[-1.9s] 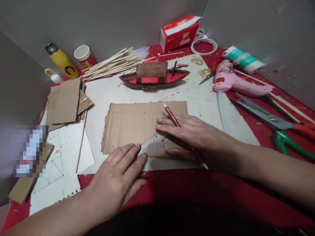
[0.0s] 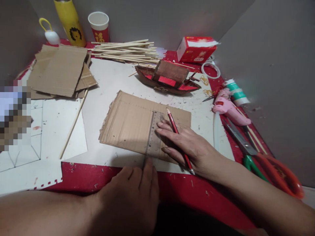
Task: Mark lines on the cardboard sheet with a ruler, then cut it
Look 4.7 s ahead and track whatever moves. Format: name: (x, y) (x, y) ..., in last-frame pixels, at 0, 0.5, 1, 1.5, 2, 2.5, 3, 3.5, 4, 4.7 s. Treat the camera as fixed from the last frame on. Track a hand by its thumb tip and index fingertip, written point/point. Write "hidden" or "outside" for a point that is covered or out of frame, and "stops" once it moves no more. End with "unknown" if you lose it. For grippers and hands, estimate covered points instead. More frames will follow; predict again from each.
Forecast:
brown cardboard sheet with pencil marks: (145, 127) (145, 127) (145, 127) (145, 127) (145, 127) (145, 127) (145, 127) (150, 135) (153, 138) (137, 153)
clear plastic ruler: (152, 146) (151, 145) (148, 142) (144, 157) (146, 152) (152, 150) (146, 141) (92, 141) (64, 152) (93, 163)
red and black pencil: (180, 140) (178, 141) (188, 140) (200, 147) (219, 163) (214, 162) (216, 124) (174, 107) (186, 123) (177, 181)
left hand: (158, 194)/(157, 172) (154, 194)/(156, 173) (140, 184)/(148, 165) (98, 177)/(123, 162) (97, 153)/(121, 148) (106, 148)/(126, 139) (107, 146)/(118, 141) (35, 167)/(48, 170) (61, 184)/(59, 176) (93, 195)/(87, 146)
right hand: (166, 147)/(155, 131) (165, 147)/(153, 133) (169, 146)/(161, 129) (180, 158)/(171, 139) (188, 169)/(186, 152) (185, 168)/(187, 151) (184, 138)/(183, 108) (159, 130)/(156, 99) (163, 137)/(168, 122) (159, 208)/(151, 170)

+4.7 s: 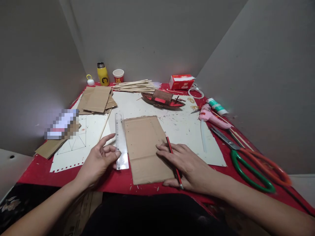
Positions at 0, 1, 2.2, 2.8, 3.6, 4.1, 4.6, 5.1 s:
brown cardboard sheet with pencil marks: (147, 148) (151, 146) (151, 146) (151, 146) (152, 148) (146, 130) (155, 150) (148, 148)
clear plastic ruler: (121, 142) (130, 141) hidden (129, 136) (130, 137) (111, 113) (143, 133) (154, 149)
red and black pencil: (174, 160) (159, 118) (155, 118) (156, 117) (158, 112) (176, 105) (190, 138) (179, 140)
left hand: (124, 152)/(116, 136) (138, 146)/(137, 127) unknown
right hand: (164, 182)/(156, 153) (151, 123)/(147, 114) (149, 120)/(146, 116) (149, 121)/(146, 116) (147, 121)/(148, 111) (159, 104)/(167, 109) (175, 134)/(183, 139) (170, 150)/(159, 141)

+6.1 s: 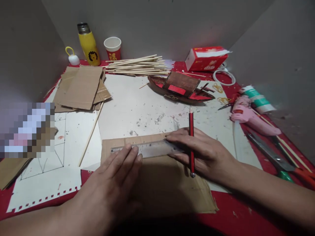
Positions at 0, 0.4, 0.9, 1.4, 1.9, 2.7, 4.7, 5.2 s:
red and black pencil: (191, 141) (211, 145) (211, 141) (210, 143) (208, 142) (216, 143) (214, 145) (215, 147)
left hand: (133, 193)/(142, 162) (133, 198)/(139, 159) (137, 196)/(143, 158) (145, 204)/(141, 159) (143, 204)/(141, 158) (132, 190)/(142, 158) unknown
right hand: (172, 153)/(166, 140) (188, 153)/(182, 143) (187, 148)/(183, 139) (188, 153)/(180, 144) (187, 152)/(180, 142) (189, 151)/(187, 141) (188, 150)/(184, 146) (191, 157)/(181, 150)

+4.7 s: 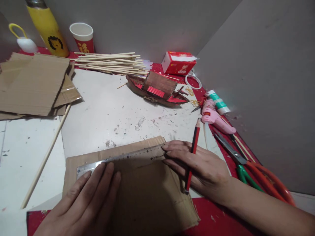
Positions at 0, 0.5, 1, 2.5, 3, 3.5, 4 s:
clear plastic ruler: (125, 162) (129, 162) (127, 162) (130, 162) (120, 166) (120, 167) (121, 164)
red and black pencil: (192, 155) (192, 156) (190, 159) hidden (116, 133) (107, 132) (117, 126)
right hand: (168, 161)/(165, 157) (172, 166)/(162, 160) (169, 167)/(163, 159) unknown

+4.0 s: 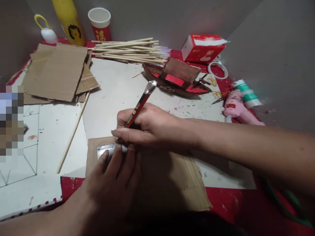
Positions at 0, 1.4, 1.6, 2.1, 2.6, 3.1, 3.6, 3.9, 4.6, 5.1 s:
clear plastic ruler: (135, 148) (138, 147) (138, 146) (139, 146) (139, 146) (139, 145) (140, 145) (139, 144) (140, 150) (142, 148)
red and black pencil: (138, 109) (165, 115) (169, 114) (186, 109) (211, 109) (243, 111) (258, 113) (283, 114) (235, 124) (249, 102)
left hand: (129, 179)/(139, 156) (145, 208)/(140, 158) (144, 209)/(140, 158) (144, 212)/(140, 158) (145, 216)/(140, 157) (143, 217)/(139, 156) (142, 216)/(139, 156) (144, 216)/(139, 159) (150, 215)/(140, 160) (149, 214)/(140, 161)
right hand: (113, 134)/(131, 141) (134, 130)/(143, 138) (137, 129)/(146, 137) (150, 126)/(159, 137) (171, 122)/(176, 135) (192, 121)/(194, 135) (202, 119)/(204, 133) (232, 111)/(225, 117) (178, 127)/(179, 132) (206, 102)/(209, 113)

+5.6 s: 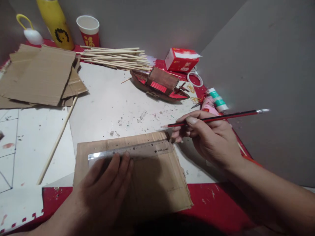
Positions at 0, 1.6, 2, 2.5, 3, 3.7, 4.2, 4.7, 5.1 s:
brown cardboard sheet with pencil marks: (134, 177) (134, 177) (134, 177) (126, 168) (121, 170) (118, 167) stops
clear plastic ruler: (132, 153) hidden (201, 171) (202, 153) (179, 162) (179, 146) (176, 146) (171, 144) (169, 144)
red and black pencil: (216, 119) (253, 160) (268, 177) (267, 159) (213, 145) (209, 131) (201, 126) (191, 124) (182, 125)
right hand: (183, 116)/(180, 123) (212, 135)/(189, 126) (214, 165)/(191, 159) (204, 140)/(193, 139) (174, 142)/(175, 136) (176, 125)/(179, 123) (170, 121)/(175, 121) (166, 123)/(170, 122) (166, 124)/(168, 121)

